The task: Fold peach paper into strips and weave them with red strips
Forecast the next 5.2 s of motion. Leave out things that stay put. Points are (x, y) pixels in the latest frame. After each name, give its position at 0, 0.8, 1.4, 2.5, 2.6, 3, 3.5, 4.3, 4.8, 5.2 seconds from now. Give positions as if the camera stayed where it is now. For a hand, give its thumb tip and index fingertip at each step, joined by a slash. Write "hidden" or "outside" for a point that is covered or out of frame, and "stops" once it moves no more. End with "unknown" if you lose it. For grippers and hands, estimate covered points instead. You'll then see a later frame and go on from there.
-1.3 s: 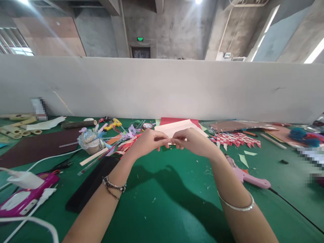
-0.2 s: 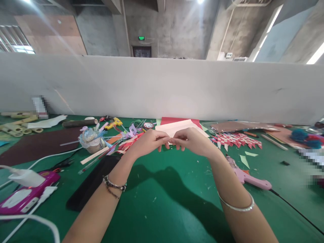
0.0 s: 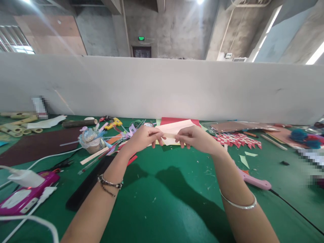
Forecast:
narrow folded peach paper strip: (170, 136) (169, 125) (167, 123) (162, 148) (161, 150) (171, 142) (173, 144) (178, 135) (169, 143) (171, 139)
left hand: (164, 134)/(165, 142) (150, 126)/(151, 133) (145, 124)/(147, 131) (155, 123)/(165, 130) (173, 134)/(177, 140) (180, 139)/(172, 151) (182, 151)/(177, 161) (171, 141)/(173, 150) (169, 143)/(168, 153) (163, 141)/(161, 151)
right hand: (174, 138)/(179, 145) (186, 125)/(187, 129) (188, 122)/(186, 125) (179, 133)/(178, 137) (175, 137)/(175, 141) (183, 130)/(183, 134) (186, 129)/(186, 133) (194, 126)/(194, 131) (170, 143)/(171, 149) (182, 137)/(185, 142)

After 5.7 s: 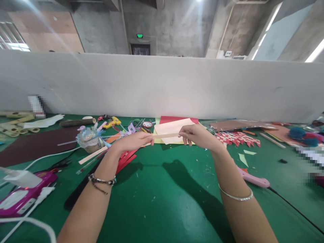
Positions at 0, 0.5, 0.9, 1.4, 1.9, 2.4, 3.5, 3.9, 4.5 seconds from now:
narrow folded peach paper strip: (166, 136) (160, 141) (164, 151) (165, 145) (160, 139) (144, 147) (144, 152) (146, 157) (146, 157)
left hand: (155, 139)/(152, 147) (145, 143)/(139, 151) (150, 145)/(149, 148) (164, 147)/(161, 154) (150, 143)/(144, 149) (135, 150)/(132, 154) (137, 156)/(131, 161) (136, 150)/(129, 157) (132, 145)/(134, 142)
right hand: (181, 134)/(182, 140) (178, 142)/(179, 147) (174, 150)/(175, 155) (175, 142)/(178, 147) (177, 138)/(179, 142) (177, 148)/(176, 150) (176, 153)/(175, 152) (175, 154)/(174, 153) (175, 155)/(173, 153)

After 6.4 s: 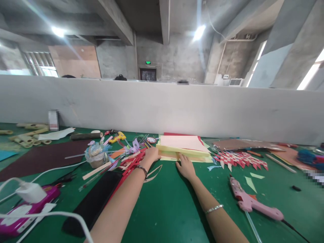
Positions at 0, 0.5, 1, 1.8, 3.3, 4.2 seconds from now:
long peach paper strip: hidden hidden hidden (181, 162) (198, 217) (187, 217)
right hand: (177, 162)/(179, 154) (178, 161)/(178, 156) (179, 161)/(178, 155) (179, 155)/(179, 154) (176, 227)/(173, 231) (178, 216)/(181, 220)

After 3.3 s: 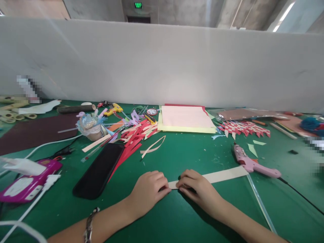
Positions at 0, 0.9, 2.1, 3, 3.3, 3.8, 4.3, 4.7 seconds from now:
long peach paper strip: (202, 180) (191, 180) (192, 179) (193, 179) (193, 178) (193, 178) (196, 178) (200, 178)
left hand: (170, 189)/(164, 192) (167, 183)/(164, 186) (160, 182)/(159, 186) (172, 181)/(167, 186) (170, 181)/(166, 185) (162, 181)/(158, 187) (169, 191)/(180, 187) (175, 197)/(179, 186)
right hand: (181, 188)/(178, 191) (183, 179)/(185, 182) (182, 180)/(185, 180) (185, 179)/(188, 182) (184, 179)/(189, 181) (184, 179)/(189, 180) (184, 178)/(188, 180) (194, 179)/(195, 183)

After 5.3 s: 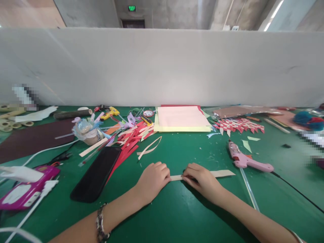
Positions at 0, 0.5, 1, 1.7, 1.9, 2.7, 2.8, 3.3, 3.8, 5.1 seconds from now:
left hand: (170, 177)/(167, 182) (173, 177)/(168, 182) (173, 176)/(166, 180) (168, 176)/(161, 182) (168, 177)/(161, 182) (170, 180)/(169, 182) (169, 179)/(167, 182) (169, 178)/(164, 181) (160, 178)/(157, 181) (179, 208)/(176, 180)
right hand: (184, 176)/(184, 181) (181, 175)/(185, 179) (181, 175)/(185, 178) (181, 174)/(184, 177) (180, 174)/(185, 177) (179, 175)/(180, 182) (179, 175)/(180, 181) (180, 174)/(183, 179) (179, 173)/(183, 177) (187, 173)/(190, 177)

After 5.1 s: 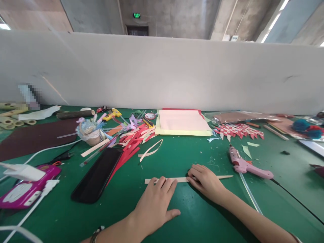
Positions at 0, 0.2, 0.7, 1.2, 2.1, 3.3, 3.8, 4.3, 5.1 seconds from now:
long peach paper strip: (188, 179) (188, 180) (188, 179) (188, 179) (189, 179) (166, 189) stops
left hand: (180, 212)/(177, 183) (184, 216)/(178, 183) (184, 215)/(178, 182) (186, 219)/(180, 183) (164, 218)/(161, 184) (187, 221)/(184, 192) (188, 218)/(186, 188) (189, 187)/(182, 188) (184, 185)/(180, 187)
right hand: (189, 177)/(192, 181) (193, 176)/(196, 181) (198, 177)/(203, 181) (198, 175)/(202, 180) (198, 176)/(203, 180) (193, 183)/(196, 188) (197, 181)/(201, 186) (193, 184)/(195, 189) (195, 180)/(199, 185)

